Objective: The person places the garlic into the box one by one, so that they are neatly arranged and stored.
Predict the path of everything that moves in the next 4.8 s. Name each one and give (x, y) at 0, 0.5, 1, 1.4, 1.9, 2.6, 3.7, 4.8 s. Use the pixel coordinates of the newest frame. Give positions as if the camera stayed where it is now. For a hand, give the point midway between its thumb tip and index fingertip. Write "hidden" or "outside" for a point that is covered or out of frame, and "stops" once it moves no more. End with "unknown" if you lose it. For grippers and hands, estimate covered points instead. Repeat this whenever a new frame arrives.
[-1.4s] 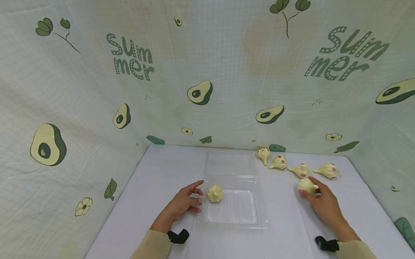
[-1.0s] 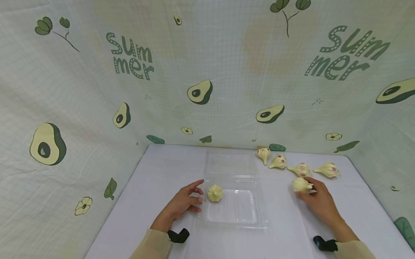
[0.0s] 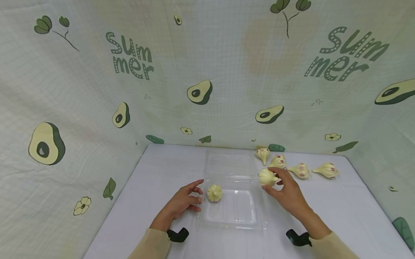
white garlic bulb: (267, 178) (245, 180) (234, 186) (230, 190) (230, 192) stops
right hand: (269, 180) (246, 183) (234, 189) (232, 194) (232, 195) (232, 196) (231, 195) (246, 188)

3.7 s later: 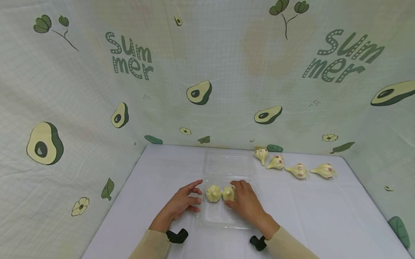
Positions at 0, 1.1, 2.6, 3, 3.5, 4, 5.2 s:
white garlic bulb: (298, 171) (298, 171) (298, 171) (298, 171) (298, 171) (301, 174) (301, 184)
right hand: (230, 195) (245, 188) (301, 164) (302, 167) (303, 172) (306, 175) (305, 183)

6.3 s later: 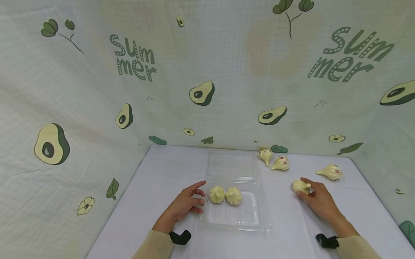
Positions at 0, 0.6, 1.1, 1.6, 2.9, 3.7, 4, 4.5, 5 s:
white garlic bulb: (300, 187) (299, 187) (295, 184) (286, 183) (250, 191) (249, 194) stops
right hand: (304, 187) (304, 188) (299, 186) (290, 184) (253, 193) (252, 197) stops

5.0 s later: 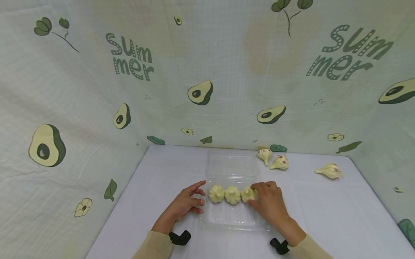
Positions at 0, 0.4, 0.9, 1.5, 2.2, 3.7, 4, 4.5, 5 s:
right hand: (252, 198) (252, 198) (252, 198) (252, 197) (251, 197) (312, 167) (322, 163) (335, 163) (339, 167)

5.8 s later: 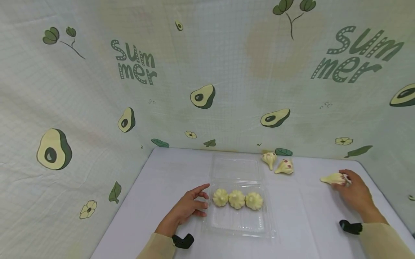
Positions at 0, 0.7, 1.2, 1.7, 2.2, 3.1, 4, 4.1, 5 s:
white garlic bulb: (337, 179) (334, 183) (330, 187) (327, 190) (329, 191) (320, 190) (302, 190) (299, 191) (275, 194)
right hand: (345, 179) (339, 182) (337, 183) (333, 188) (336, 192) (328, 190) (307, 191) (304, 192) (278, 196)

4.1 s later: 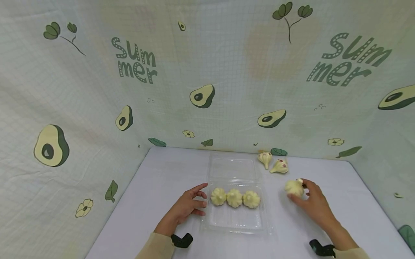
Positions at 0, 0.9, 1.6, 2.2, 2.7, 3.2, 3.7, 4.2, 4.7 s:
white garlic bulb: (294, 189) (272, 192) (250, 200) (234, 208) (229, 211) (222, 212) (218, 217) stops
right hand: (299, 190) (274, 194) (251, 202) (235, 212) (229, 214) (223, 216) (219, 222) (219, 221) (234, 216)

